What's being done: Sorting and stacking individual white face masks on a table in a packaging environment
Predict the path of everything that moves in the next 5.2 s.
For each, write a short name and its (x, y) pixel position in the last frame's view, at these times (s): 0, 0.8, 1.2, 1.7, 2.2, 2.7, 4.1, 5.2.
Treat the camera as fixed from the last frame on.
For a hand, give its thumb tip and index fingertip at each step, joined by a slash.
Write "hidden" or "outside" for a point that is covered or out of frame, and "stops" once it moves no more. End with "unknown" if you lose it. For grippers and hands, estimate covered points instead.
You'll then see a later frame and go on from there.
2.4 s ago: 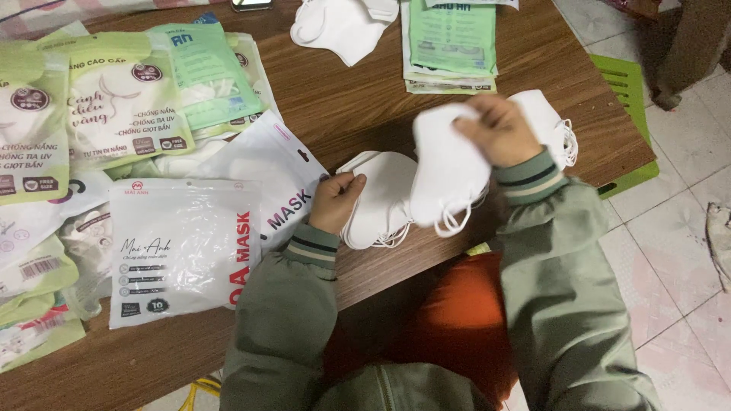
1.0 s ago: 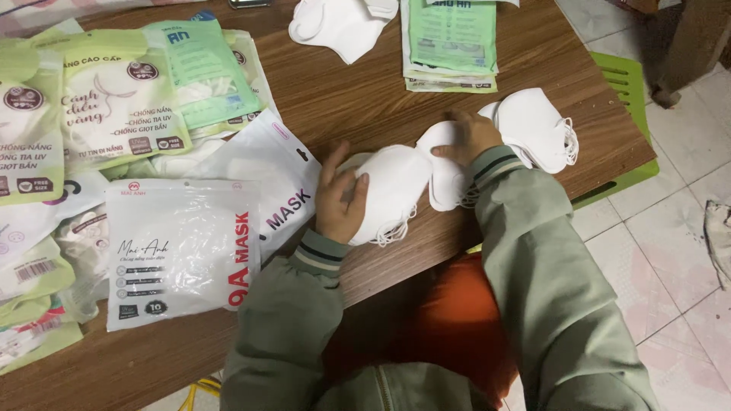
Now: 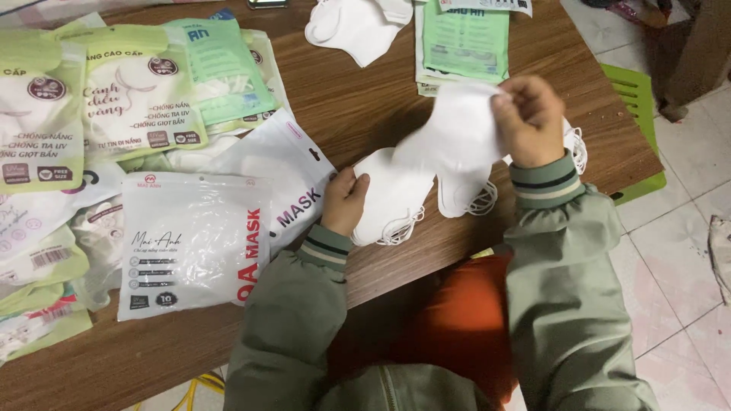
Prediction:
white folded face mask: (455, 132) (398, 193) hidden hidden hidden hidden hidden hidden
white folded face mask: hidden (469, 160) (469, 160) (466, 173) (465, 146) (407, 193) hidden hidden
white folded face mask: hidden hidden hidden hidden (476, 183) (476, 183) (465, 156) (418, 199)
left hand: (365, 175)/(351, 192) (371, 175)/(378, 170) (371, 174)/(376, 172) (374, 174)/(376, 170) (371, 177)/(375, 173) (368, 172)/(376, 167) (371, 174)/(376, 171) (365, 176)/(370, 177)
right hand: (496, 96)/(497, 95) (402, 156)/(406, 150) (453, 160)/(463, 131) (466, 143)/(470, 133) (481, 104)/(486, 99) (418, 153)/(420, 150) (473, 132)/(482, 119) (434, 143)/(440, 140)

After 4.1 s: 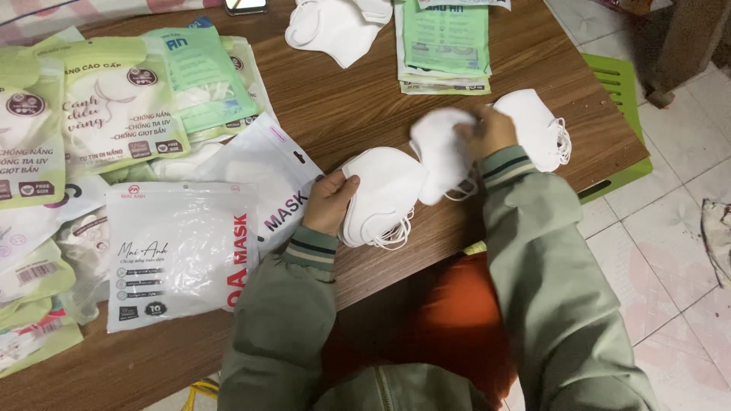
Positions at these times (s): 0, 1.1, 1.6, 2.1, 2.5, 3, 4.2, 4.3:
stack of white face masks: (382, 196) (385, 200) (385, 201) (385, 206) (382, 205) (382, 205) (362, 184) (371, 190)
white folded face mask: (443, 151) (392, 195) hidden hidden hidden hidden hidden hidden
white folded face mask: hidden (434, 161) (441, 155) (444, 134) (391, 196) (386, 202) hidden hidden
left hand: (358, 173)/(364, 170) (354, 176)/(359, 177) (357, 175)/(362, 179) (360, 179)/(360, 183) (353, 179)/(361, 182) (358, 182)/(359, 181) (330, 168)/(332, 163) (340, 173)/(342, 164)
right hand: (459, 127)/(467, 114) (420, 140)/(426, 136) (434, 153)/(461, 129) (455, 132)/(461, 98) (394, 187)/(394, 163) (390, 187)/(394, 165) (422, 182)/(416, 172) (417, 161)/(419, 154)

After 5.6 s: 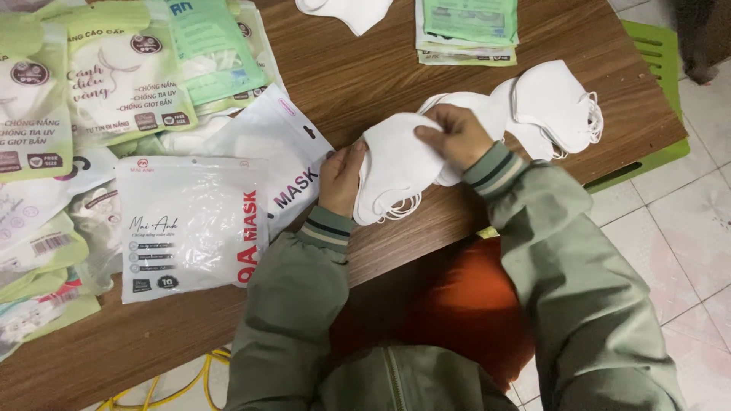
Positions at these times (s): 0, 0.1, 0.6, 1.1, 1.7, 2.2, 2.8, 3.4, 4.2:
Mai Anh 9A mask bag with red lettering: (193, 227) (193, 227) (193, 227) (193, 227) (193, 227) (193, 227) (193, 227) (193, 227) (176, 230)
white folded face mask: (474, 118) (474, 118) (474, 118) (474, 118) (474, 118) (474, 118) (462, 139) (413, 171) hidden
left hand: (360, 143)/(371, 142) (361, 147)/(371, 153) (364, 154)/(368, 165) (364, 152)/(371, 162) (364, 154)/(369, 165) (363, 153)/(369, 165) (363, 152)/(369, 160) (361, 153)/(370, 160) (387, 164)/(381, 163)
right hand: (413, 130)/(418, 127) (404, 136)/(408, 135) (446, 108)/(452, 87) (455, 130)/(484, 92) (462, 133)/(485, 97) (461, 128)/(484, 97) (469, 113)/(480, 100) (414, 144)/(416, 142) (246, 197)/(245, 158)

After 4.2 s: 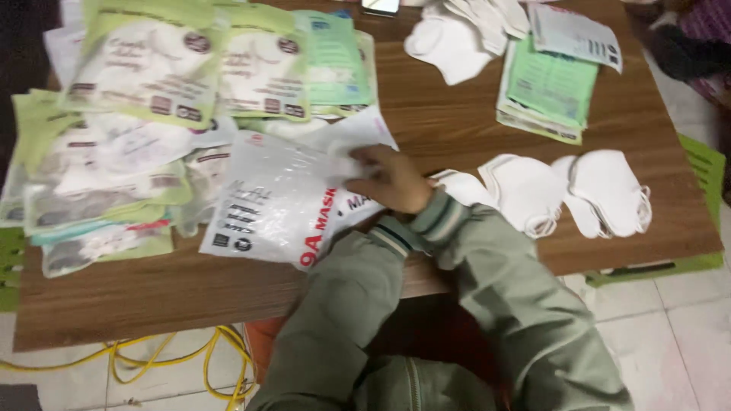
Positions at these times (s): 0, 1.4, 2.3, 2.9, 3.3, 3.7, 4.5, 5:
stack of white face masks: (463, 190) hidden (469, 251) (464, 255) (471, 202) (434, 165) (447, 181) (450, 194)
Mai Anh 9A mask bag with red lettering: (278, 200) outside (275, 6) stops
white 9A mask bag with purple lettering: (354, 148) (354, 148) (359, 202) (266, 17) (246, 9) stops
left hand: (462, 190)/(454, 188) (413, 185)/(410, 195) (464, 209)/(459, 217) (460, 204)/(453, 203) (457, 178)/(455, 183) (415, 137)/(416, 139) (429, 154)/(428, 156) (437, 172)/(435, 157)
right hand: (345, 186)/(351, 154) outside (365, 172)/(373, 165) (259, 60)/outside (494, 111)/(498, 93) (516, 170)/(544, 126) (516, 158)/(559, 128) (515, 176)/(545, 157)

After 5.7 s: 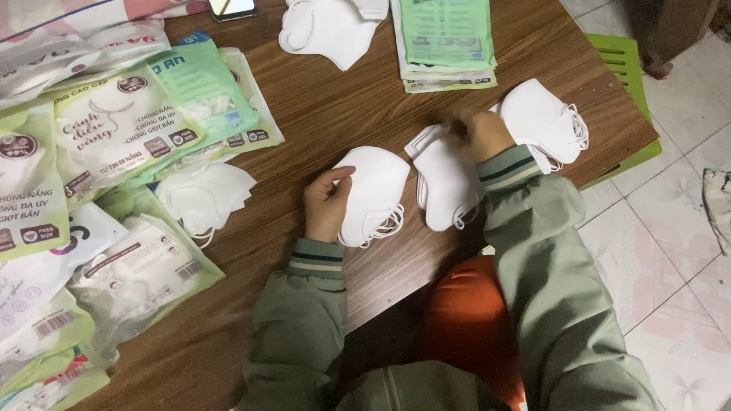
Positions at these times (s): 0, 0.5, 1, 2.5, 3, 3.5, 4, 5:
white folded face mask: (447, 180) (402, 209) (386, 201) hidden hidden hidden hidden hidden
white folded face mask: hidden (460, 141) (460, 141) (452, 174) (384, 201) hidden hidden hidden
white folded face mask: hidden hidden hidden (467, 163) (467, 163) (467, 163) (467, 163) (426, 192)
right hand: (447, 139)/(451, 128) (399, 162)/(398, 155) (374, 163)/(376, 160) (451, 151)/(450, 140) (379, 169)/(384, 164) (420, 142)/(424, 130) (437, 162)/(450, 126) (412, 172)/(412, 160)

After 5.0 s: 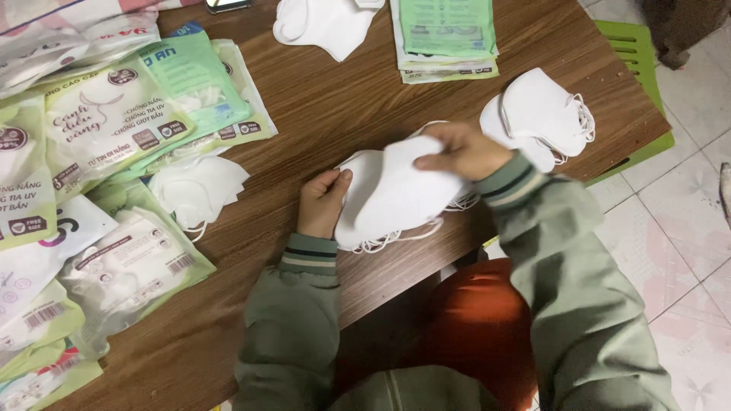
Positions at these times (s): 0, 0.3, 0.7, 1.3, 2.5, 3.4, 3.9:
white folded face mask: (408, 188) (382, 198) (381, 202) hidden hidden hidden hidden
white folded face mask: hidden (453, 154) (453, 154) (453, 154) (443, 186) (375, 203) hidden
left hand: (350, 173)/(352, 176) (353, 172)/(356, 174) (359, 177)/(357, 178) (340, 169)/(337, 166) (350, 183)/(354, 170) (354, 177)/(355, 182) (355, 175)/(353, 186)
right hand: (409, 168)/(410, 155) (383, 177)/(387, 171) (380, 183)/(384, 177) (436, 160)/(445, 125) (435, 155)/(429, 148) (434, 145)/(436, 125) (439, 161)/(451, 124)

